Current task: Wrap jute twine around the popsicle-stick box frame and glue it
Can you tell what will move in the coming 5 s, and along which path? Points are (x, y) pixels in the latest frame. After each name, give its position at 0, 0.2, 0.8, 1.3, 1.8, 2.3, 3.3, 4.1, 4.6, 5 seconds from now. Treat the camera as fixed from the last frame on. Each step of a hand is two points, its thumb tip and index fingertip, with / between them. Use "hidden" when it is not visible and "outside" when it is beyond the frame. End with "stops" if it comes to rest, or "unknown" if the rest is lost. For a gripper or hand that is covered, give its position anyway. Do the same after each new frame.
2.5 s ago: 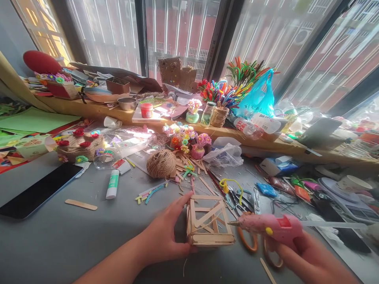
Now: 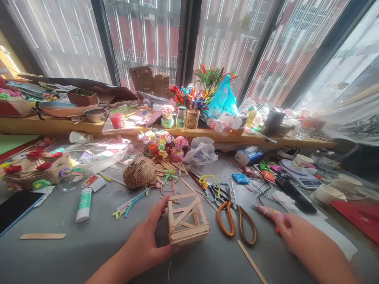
popsicle-stick box frame: (188, 220) (187, 221) (182, 221) (178, 220) (178, 220) (179, 219) (179, 219) (184, 218) (183, 217) (177, 243)
pink hot glue gun: (274, 216) (283, 223) stops
left hand: (170, 244)/(166, 197) (168, 245)/(165, 198) (165, 249)/(160, 199) (162, 250)/(156, 199) (161, 250)/(155, 200) (160, 256)/(157, 196) (167, 233)/(165, 231) (196, 231)/(195, 205) (174, 231)/(181, 193) (175, 264)/(174, 208)
right hand: (272, 214)/(280, 230) (232, 210)/(222, 205) (205, 204)/(191, 200) (209, 214)/(200, 214) (205, 219)/(200, 222) (204, 219)/(200, 222) (203, 221)/(200, 225) (203, 219)/(199, 225) (201, 220)/(194, 219) (196, 225)/(187, 232)

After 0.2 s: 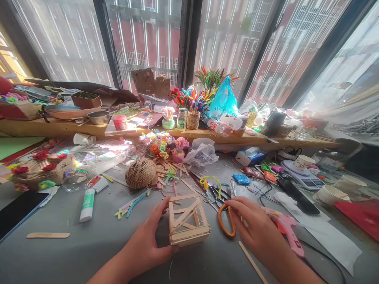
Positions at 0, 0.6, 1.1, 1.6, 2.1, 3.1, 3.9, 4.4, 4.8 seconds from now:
popsicle-stick box frame: (188, 221) (183, 221) (179, 220) (179, 220) (180, 219) (180, 218) (185, 218) (184, 216) (177, 242)
left hand: (170, 245)/(166, 198) (166, 248)/(161, 199) (164, 249)/(157, 199) (162, 250)/(157, 200) (162, 255)/(158, 196) (168, 233)/(166, 230) (197, 231)/(196, 205) (175, 230)/(181, 193) (176, 263)/(175, 208)
right hand: (233, 211)/(223, 206) (205, 204)/(192, 200) (210, 214)/(200, 214) (205, 219)/(200, 222) (205, 219)/(201, 222) (204, 221)/(201, 225) (203, 220)/(200, 225) (201, 220)/(194, 219) (196, 225)/(188, 232)

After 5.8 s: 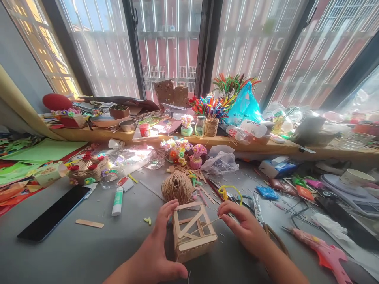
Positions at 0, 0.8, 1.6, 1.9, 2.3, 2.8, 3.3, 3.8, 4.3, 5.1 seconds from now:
popsicle-stick box frame: (194, 231) (221, 226) (221, 226) (221, 226) (221, 226) (223, 226) (214, 223) (214, 223) (215, 220) (204, 223)
ball of jute twine: (177, 189) (155, 175) (152, 173) (164, 180) stops
left hand: (180, 269)/(174, 204) (155, 169)/(153, 161) (154, 169)/(152, 163) (164, 164)/(162, 161) (227, 261)/(226, 199) (217, 248)/(220, 198) (200, 242)/(209, 196) (202, 244)/(209, 197) (206, 242)/(205, 196) (188, 245)/(182, 191)
right hand: (220, 213)/(221, 222) (222, 214)/(228, 227) (238, 210)/(251, 230) (241, 212)/(259, 231) (236, 217)/(242, 230) (231, 229)/(224, 216) (226, 234)/(223, 230) (232, 229)/(229, 236) (230, 228)/(229, 234) (220, 229)/(217, 234)

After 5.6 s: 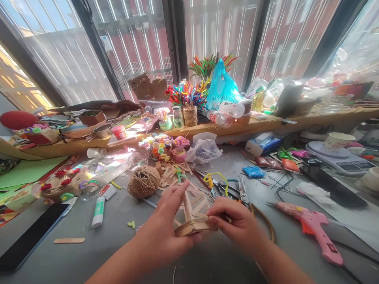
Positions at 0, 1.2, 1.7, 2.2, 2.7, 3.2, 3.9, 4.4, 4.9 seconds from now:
popsicle-stick box frame: (193, 216) (193, 220) (193, 215) (186, 224) (193, 225) (195, 227) (190, 229) (188, 227) (182, 231)
left hand: (194, 235)/(189, 185) (200, 231)/(195, 192) (194, 231)/(183, 190) unknown
right hand: (207, 217)/(205, 221) (206, 213)/(210, 222) (207, 211)/(208, 218) (207, 216)/(206, 221) (206, 222)/(206, 227) (212, 229)/(209, 233) (209, 226)/(205, 231) (210, 225)/(205, 228) (203, 246)/(208, 240)

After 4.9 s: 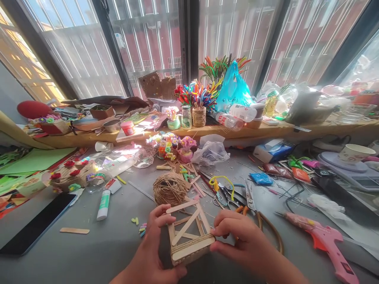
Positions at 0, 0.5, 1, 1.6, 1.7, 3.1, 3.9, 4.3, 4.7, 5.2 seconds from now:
ball of jute twine: (170, 190) (170, 183) (142, 171) (138, 170) (138, 169) (145, 169) stops
left hand: (182, 269)/(173, 220) (178, 186)/(175, 175) (149, 171)/(146, 162) (136, 159)/(135, 159) unknown

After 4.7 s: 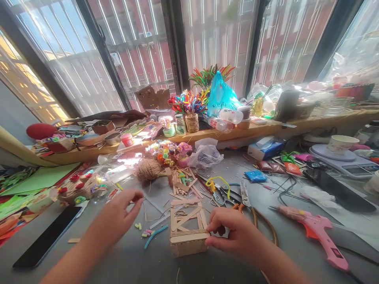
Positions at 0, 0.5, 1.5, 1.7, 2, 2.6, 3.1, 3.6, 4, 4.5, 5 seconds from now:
popsicle-stick box frame: (189, 229) (188, 228) (193, 226) (193, 219) (191, 236) (189, 235) (193, 239) (194, 238) (190, 228) (186, 230) (193, 231)
left hand: (142, 201)/(143, 198) (163, 198)/(164, 197) (200, 252)/(204, 200) (188, 240)/(196, 189) (187, 260)/(173, 207) (181, 235)/(188, 222) (204, 265)/(202, 215) (196, 255)/(202, 208) (185, 250)/(177, 209) (180, 252)/(171, 218) (202, 249)/(199, 228)
right hand: (204, 245)/(209, 238) (203, 245)/(208, 238) (204, 246)/(204, 238) (208, 228)/(201, 229) (211, 229)/(204, 234) (209, 229)/(203, 236) (211, 235)/(208, 241) (208, 234)/(203, 242) (210, 223)/(204, 229) (212, 227)/(206, 232) (205, 240)/(206, 237)

